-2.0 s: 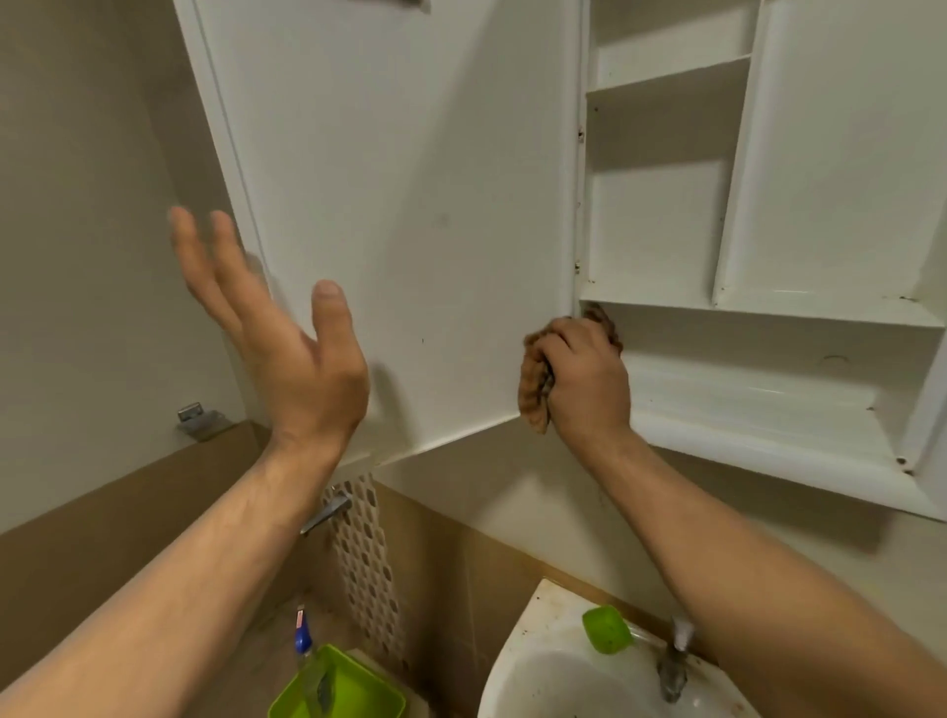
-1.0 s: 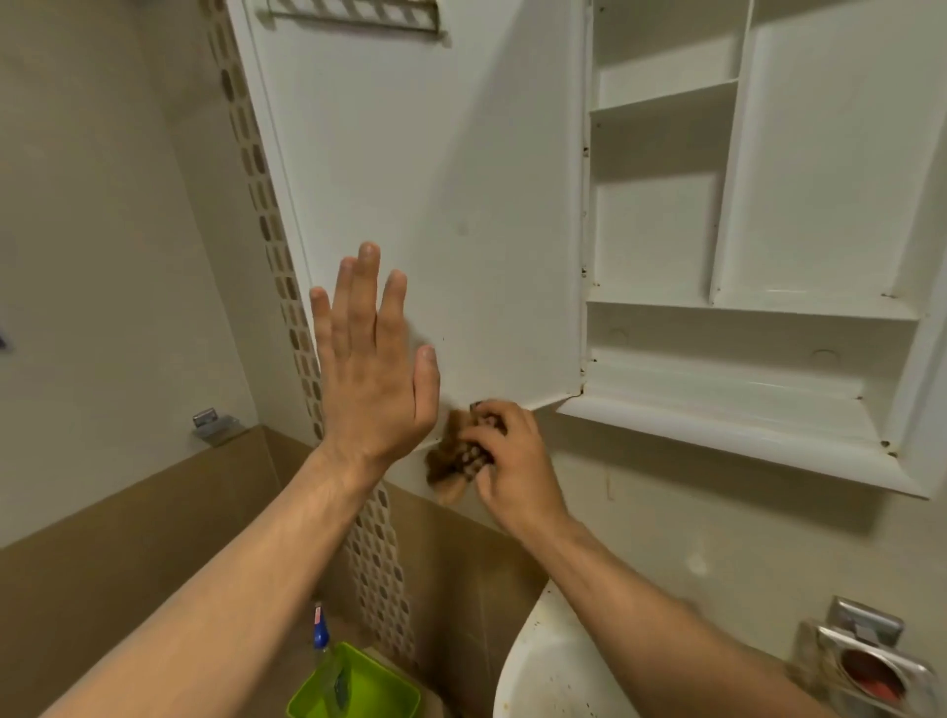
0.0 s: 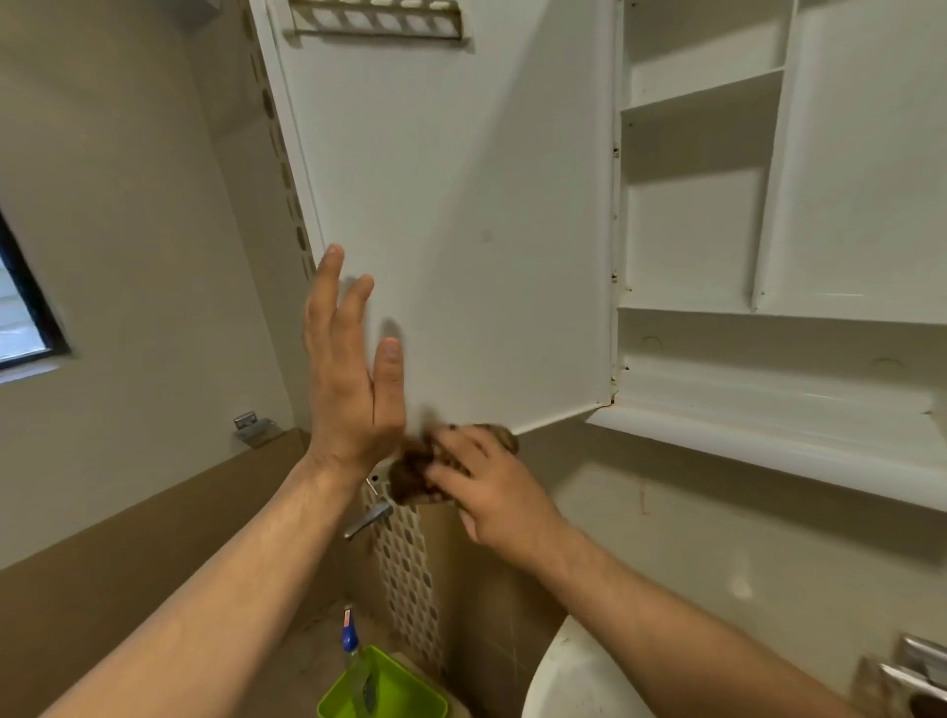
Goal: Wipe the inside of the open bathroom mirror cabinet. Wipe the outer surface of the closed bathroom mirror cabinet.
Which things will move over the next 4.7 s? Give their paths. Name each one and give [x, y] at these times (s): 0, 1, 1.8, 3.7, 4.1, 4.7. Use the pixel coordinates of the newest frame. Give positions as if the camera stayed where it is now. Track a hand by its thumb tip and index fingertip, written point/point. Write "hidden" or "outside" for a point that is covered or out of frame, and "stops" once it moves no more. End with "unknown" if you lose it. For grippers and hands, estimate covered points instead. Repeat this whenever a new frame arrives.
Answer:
brown checked cloth: [440, 460] [406, 486] [417, 435] outside outside [701, 353]
white mirrored cabinet door: [456, 192] [458, 200] [456, 194] [691, 184] [767, 195] [696, 192]
left hand: [388, 324]/[370, 270] [377, 344]/[322, 291] [337, 361]/[319, 311] [764, 426]/[697, 298] [699, 373]/[700, 288] [570, 266]/[557, 215]
right hand: [458, 487]/[429, 461] [430, 503]/[420, 456] [402, 471]/[367, 433] outside/[891, 345] outside [752, 307]/[743, 296]

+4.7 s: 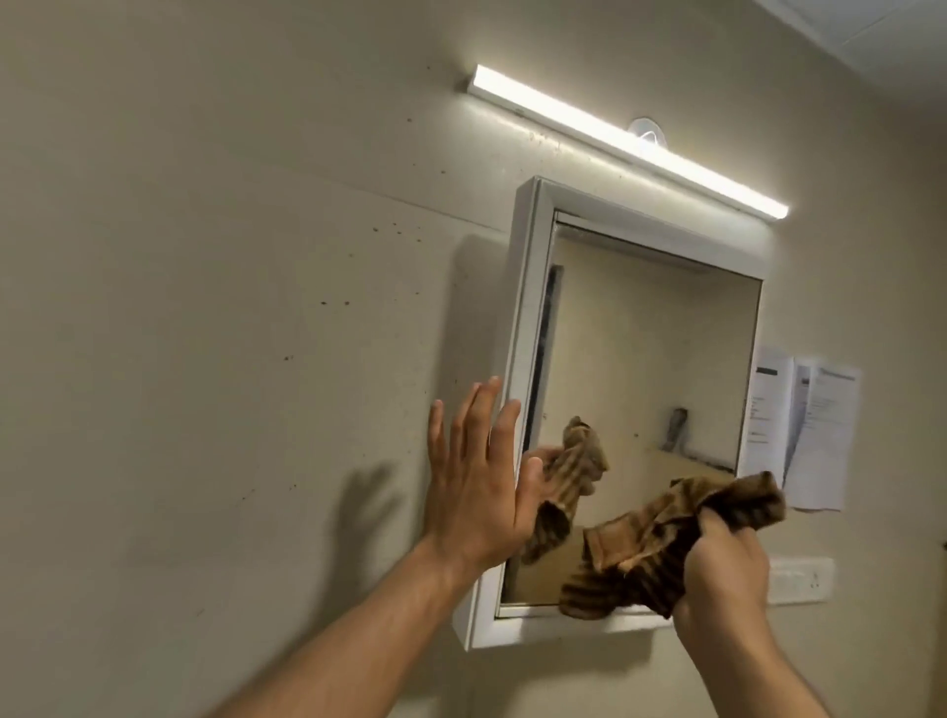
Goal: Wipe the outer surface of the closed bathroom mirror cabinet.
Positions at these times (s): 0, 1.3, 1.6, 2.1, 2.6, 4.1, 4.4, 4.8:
brown checked cloth: [663, 543] [677, 234] [708, 260] [755, 314] [576, 291] [710, 396] [615, 397] [662, 482]
left hand: [531, 459]/[513, 403] [632, 226]/[619, 183] [636, 231]/[614, 180] [625, 222]/[606, 175] [545, 212]/[518, 174] [607, 401]/[610, 327] [596, 425]/[587, 356] [620, 496]/[623, 426]
right hand: [708, 506]/[697, 498] [667, 216]/[660, 188] [706, 242]/[713, 201] [742, 316]/[731, 314] [565, 292]/[563, 229] [681, 396]/[715, 363] [537, 424]/[583, 364] [640, 484]/[674, 443]

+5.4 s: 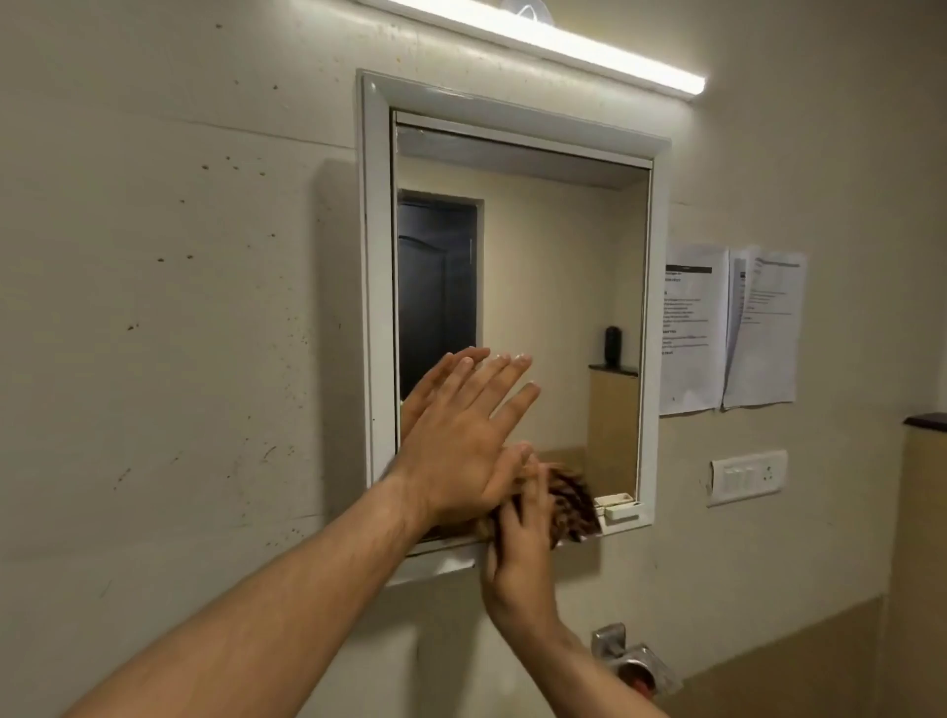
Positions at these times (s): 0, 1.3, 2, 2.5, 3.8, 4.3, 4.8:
brown checked cloth: [555, 506] [400, 328] [384, 576] [506, 574] [679, 348] [639, 250] [640, 279]
left hand: [528, 440]/[533, 376] [361, 247]/[326, 180] [393, 406]/[376, 341] [396, 484]/[387, 417] [568, 425]/[572, 369] [609, 337]/[621, 275] [610, 352]/[616, 287]
right hand: [492, 509]/[505, 450] [338, 383]/[321, 370] [368, 607]/[366, 599] [521, 572]/[501, 547] [708, 329]/[696, 325] [625, 266]/[662, 235] [636, 284]/[661, 255]

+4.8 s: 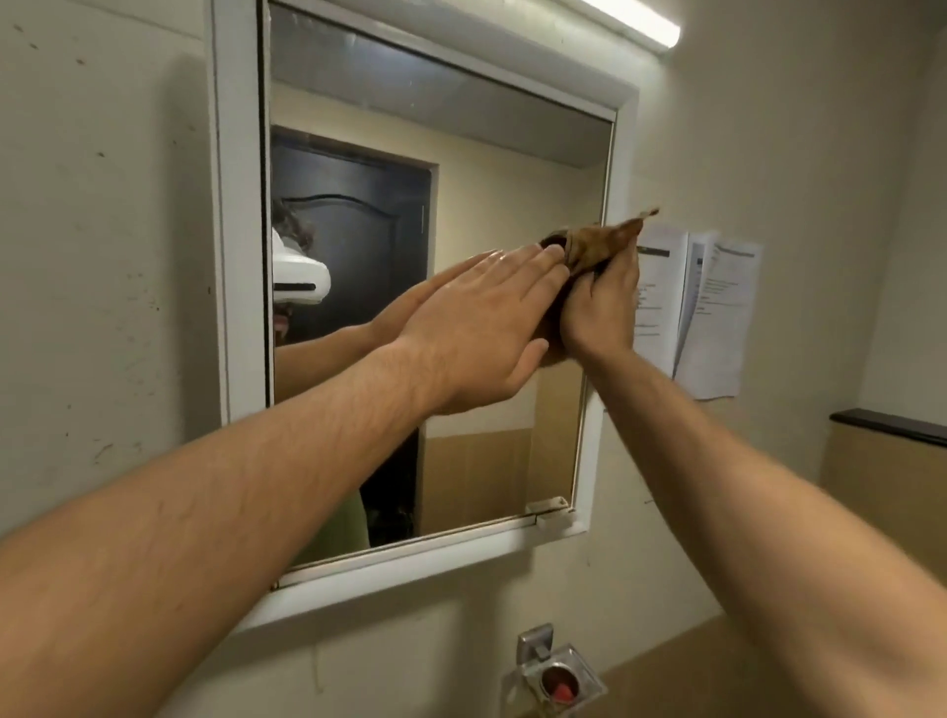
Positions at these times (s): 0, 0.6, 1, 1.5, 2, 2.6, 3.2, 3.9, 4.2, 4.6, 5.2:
brown checked cloth: [592, 255] [591, 500] [538, 549] [519, 455] [420, 86] [333, 67] [375, 318] [559, 150] [289, 183] [451, 282] [334, 527]
left hand: [550, 340]/[562, 259] [518, 437]/[542, 356] [486, 458]/[506, 366] [378, 397]/[348, 288] [253, 301]/[192, 181] [296, 313]/[251, 229] [274, 313]/[228, 225] [302, 241]/[246, 136] [258, 234]/[188, 144] [300, 303]/[262, 208] [285, 398]/[259, 320]
right hand: [587, 259]/[618, 227] [566, 494]/[568, 463] [539, 538]/[528, 515] [504, 484]/[483, 469] [356, 80]/[442, 33] [291, 70]/outside [343, 355]/[314, 298] [507, 143]/[566, 122] [283, 256]/[270, 157] [386, 310]/[437, 265] [305, 575]/[324, 492]

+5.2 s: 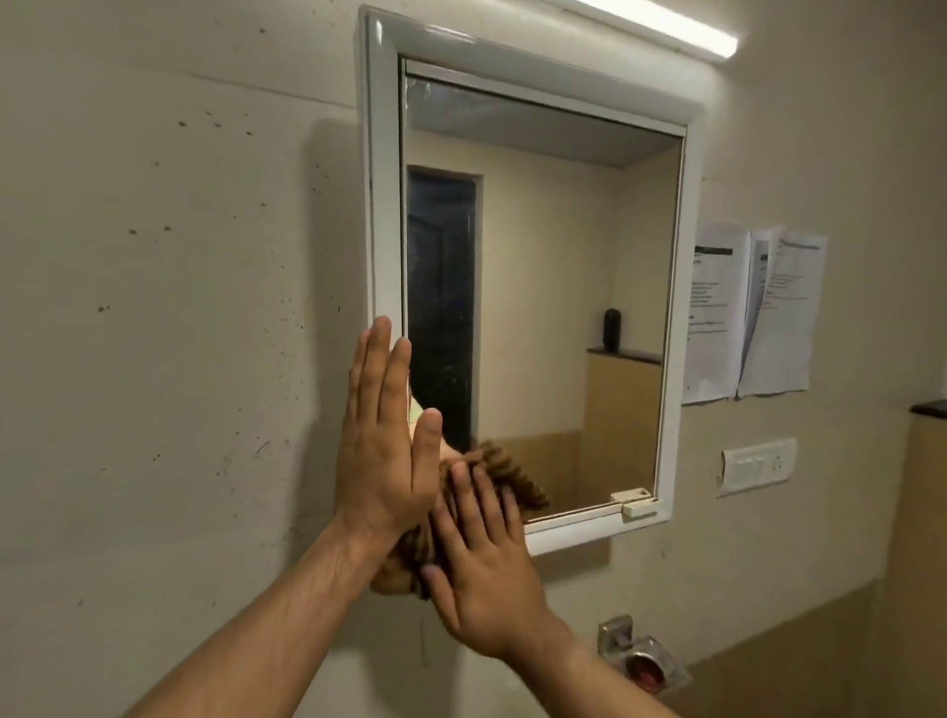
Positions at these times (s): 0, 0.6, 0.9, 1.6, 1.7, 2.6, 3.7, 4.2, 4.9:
brown checked cloth: [451, 511] [479, 408] [457, 320] [559, 693] outside outside outside outside [560, 597]
left hand: [429, 397]/[400, 334] [405, 447]/[395, 382] [407, 448]/[382, 379] [529, 669]/[519, 634] [555, 696]/[549, 691] outside [573, 715]/outside outside [450, 444]/[447, 430]
right hand: [431, 552]/[441, 481] [478, 426]/[489, 359] [426, 368]/[439, 297] [561, 638]/[558, 649] [565, 674]/[547, 681] outside outside unknown

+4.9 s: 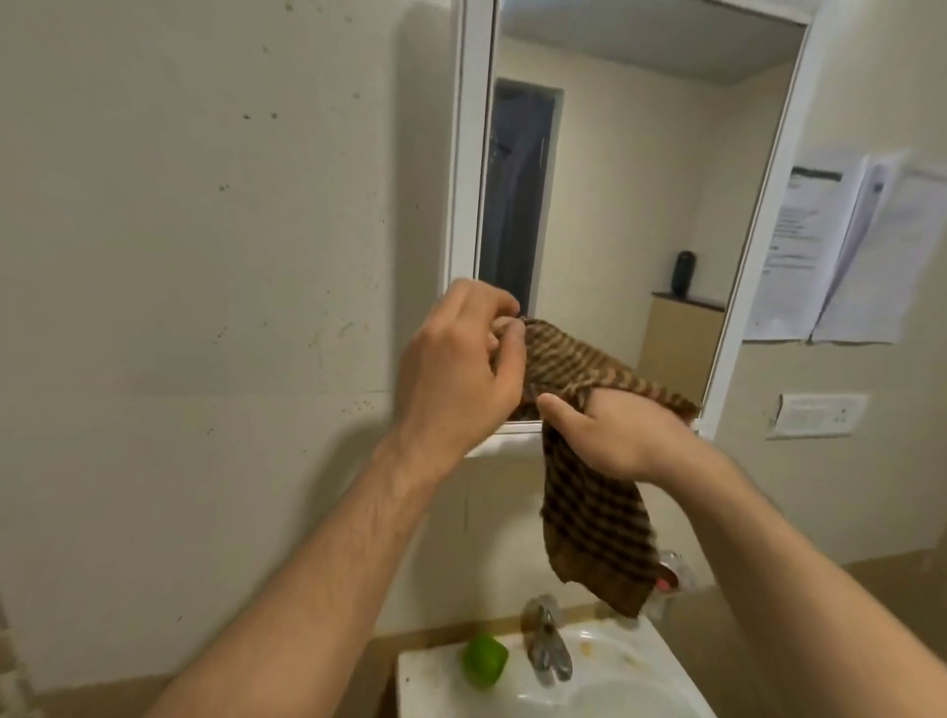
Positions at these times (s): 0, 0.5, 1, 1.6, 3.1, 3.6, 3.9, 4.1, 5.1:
brown checked cloth: [595, 466] [639, 119] [625, 75] [767, 143] hidden [590, 376] [558, 346] [541, 331] [567, 448]
left hand: [513, 324]/[511, 313] [514, 93]/[484, 34] [517, 34]/outside [548, 86]/[522, 4] [533, 250]/[513, 170] [521, 253]/[493, 179] [512, 260]/[485, 191] [485, 260]/[467, 182] [486, 310]/[468, 236]
right hand: [533, 392]/[542, 401] [618, 63]/[607, 70] [566, 58]/outside [711, 139]/[734, 134] unknown

